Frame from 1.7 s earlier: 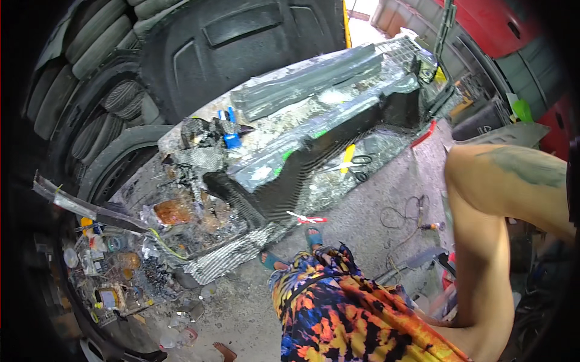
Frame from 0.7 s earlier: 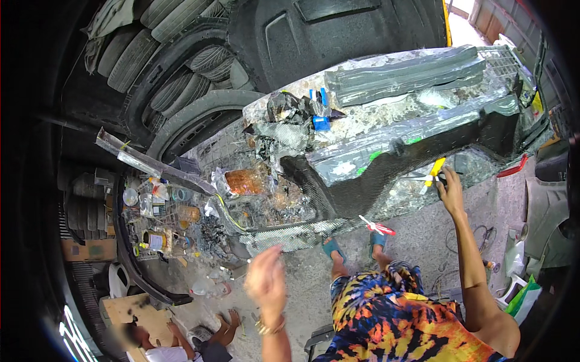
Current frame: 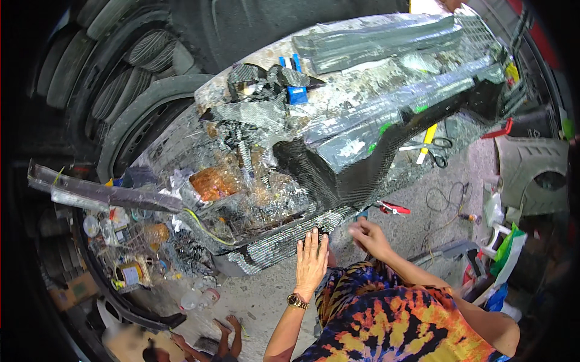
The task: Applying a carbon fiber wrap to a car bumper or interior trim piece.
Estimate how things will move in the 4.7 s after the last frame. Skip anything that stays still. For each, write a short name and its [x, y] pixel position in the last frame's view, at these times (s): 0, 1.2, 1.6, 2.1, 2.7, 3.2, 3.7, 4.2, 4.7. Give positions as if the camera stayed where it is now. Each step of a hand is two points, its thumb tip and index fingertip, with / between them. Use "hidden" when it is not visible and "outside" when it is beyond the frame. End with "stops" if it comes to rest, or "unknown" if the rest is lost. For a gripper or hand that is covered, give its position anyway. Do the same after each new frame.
black-handled scissors: [430, 148] [430, 148] [430, 148] [430, 148] [430, 148] [430, 148] [429, 144] [429, 145] [441, 154]
carbon fiber fabric sheet: [292, 241] [285, 240] [286, 237] [283, 239] [281, 240] [281, 239] [277, 242] stops
right hand: [353, 229]/[353, 232] [325, 224]/[336, 229] [327, 220]/[336, 226] [321, 221]/[329, 220] [347, 227]/[348, 219] [415, 205]/[416, 198] [444, 161]/[441, 140] [444, 159]/[440, 144] [457, 172]/[456, 155]

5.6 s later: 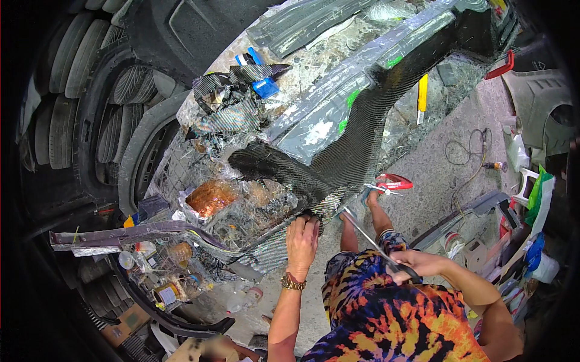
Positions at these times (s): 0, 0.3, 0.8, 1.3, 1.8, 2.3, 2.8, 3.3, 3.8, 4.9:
black-handled scissors: [382, 253] [365, 258] [363, 255] [362, 255] [360, 255] [361, 257] [374, 257] [378, 244] [346, 178] [318, 176]
carbon fiber fabric sheet: [279, 244] [279, 245] [275, 248] [278, 247] [280, 246] [281, 245] [285, 242] [303, 233] [295, 230] [282, 225]
left hand: [318, 225]/[314, 220] [317, 224]/[313, 220] [307, 227]/[305, 221] [316, 225]/[313, 222] [316, 225]/[314, 221] [317, 226]/[315, 221] [326, 226]/[321, 211] [355, 220]/[330, 206] [339, 217]/[337, 222] [327, 204]/[333, 211]
right hand: [394, 281]/[393, 274] [373, 275]/[377, 279] [372, 269]/[376, 277] [372, 268]/[375, 276] [364, 272]/[374, 276] [362, 273]/[371, 278] [389, 276]/[389, 283] [413, 274]/[409, 265] [374, 195]/[375, 155] [325, 205]/[329, 150]

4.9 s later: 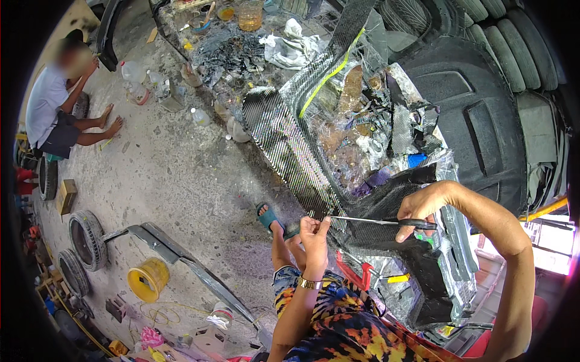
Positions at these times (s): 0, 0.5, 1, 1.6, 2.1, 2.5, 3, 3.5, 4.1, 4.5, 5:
black-handled scissors: [391, 223] [394, 218] [392, 217] [390, 215] [391, 214] [419, 224] [426, 306] [381, 288] [386, 271] [391, 272] [391, 272]
carbon fiber fabric sheet: [297, 163] [297, 161] [297, 162] [296, 162] [297, 163] [297, 162] [289, 173] [287, 176] [280, 162] [274, 154] [281, 152]
left hand: [327, 216]/[317, 221] [327, 219]/[322, 229] [328, 218]/[322, 230] [330, 217]/[325, 229] [331, 217]/[326, 228] [315, 228]/[313, 224] [298, 226]/[313, 209] [294, 224]/[316, 216] [287, 207]/[312, 207] stops
right hand: [398, 241]/[415, 234] [402, 237]/[417, 230] [402, 235]/[415, 230] [399, 234]/[415, 222] [400, 234]/[418, 219] [439, 253]/[450, 238] [419, 322]/[431, 315] [369, 306]/[378, 305] [386, 286]/[390, 278] [317, 283]/[322, 278] [297, 231]/[321, 213]

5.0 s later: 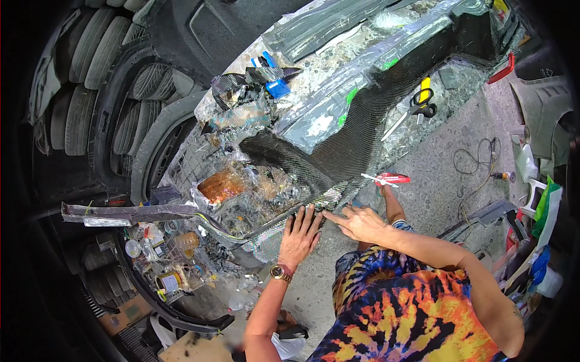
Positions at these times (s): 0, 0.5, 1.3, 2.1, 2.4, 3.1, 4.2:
black-handled scissors: [411, 110] [411, 110] [411, 110] [409, 110] [426, 107] [369, 238] [364, 232]
carbon fiber fabric sheet: [275, 238] [275, 236] [286, 229] stops
left hand: [319, 234]/[320, 213] [316, 233]/[319, 213] [334, 228]/[328, 205] [335, 228]/[324, 207] [338, 229]/[327, 206] [333, 226]/[326, 203] [329, 226]/[326, 203]
right hand: [343, 227]/[325, 211] [342, 222]/[328, 201] [386, 224]/[380, 211] [426, 115]/[419, 104] [442, 118]/[440, 104] [366, 256]/[369, 252] [362, 249]/[372, 247]

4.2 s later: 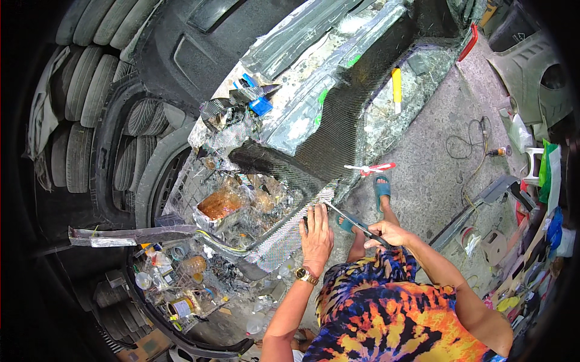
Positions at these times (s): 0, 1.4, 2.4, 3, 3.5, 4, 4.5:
black-handled scissors: [364, 229] [349, 221] [349, 219] [340, 215] [348, 211] [402, 223] [401, 225]
carbon fiber fabric sheet: [286, 237] [304, 225] [308, 226] [308, 226] [302, 228] [260, 261] [260, 261]
small carbon fiber offcut: hidden hidden hidden hidden [321, 184] [253, 237] [228, 203]
left hand: [329, 229]/[322, 206] [324, 192]/[322, 189] [325, 193]/[322, 192] [323, 192]/[323, 191] [320, 190]/[317, 187] [255, 247]/[252, 242] [234, 207]/[219, 197]
right hand: [365, 245]/[375, 242] [351, 242]/[366, 230] [349, 239]/[364, 227] [339, 236]/[352, 220] [355, 235]/[369, 219] [415, 233]/[419, 224] [410, 236]/[421, 227]

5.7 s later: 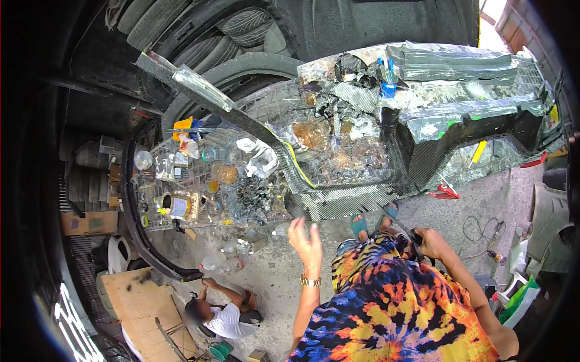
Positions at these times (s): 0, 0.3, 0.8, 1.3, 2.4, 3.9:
black-handled scissors: [407, 232] [398, 227] [409, 230] [409, 220] [389, 234] [372, 210]
carbon fiber fabric sheet: [346, 201] [346, 201] [341, 202] [348, 201] [341, 206] [334, 206]
left hand: [323, 226]/[308, 216] [284, 221]/[289, 216] [352, 224]/[349, 215] [355, 224]/[355, 213] [276, 236]/[267, 232] [319, 219]/[315, 216]
right hand: [408, 247]/[419, 238] [398, 245]/[410, 232] [398, 242]/[414, 240] [396, 238]/[408, 238] [384, 251]/[393, 241] [383, 223]/[393, 219]

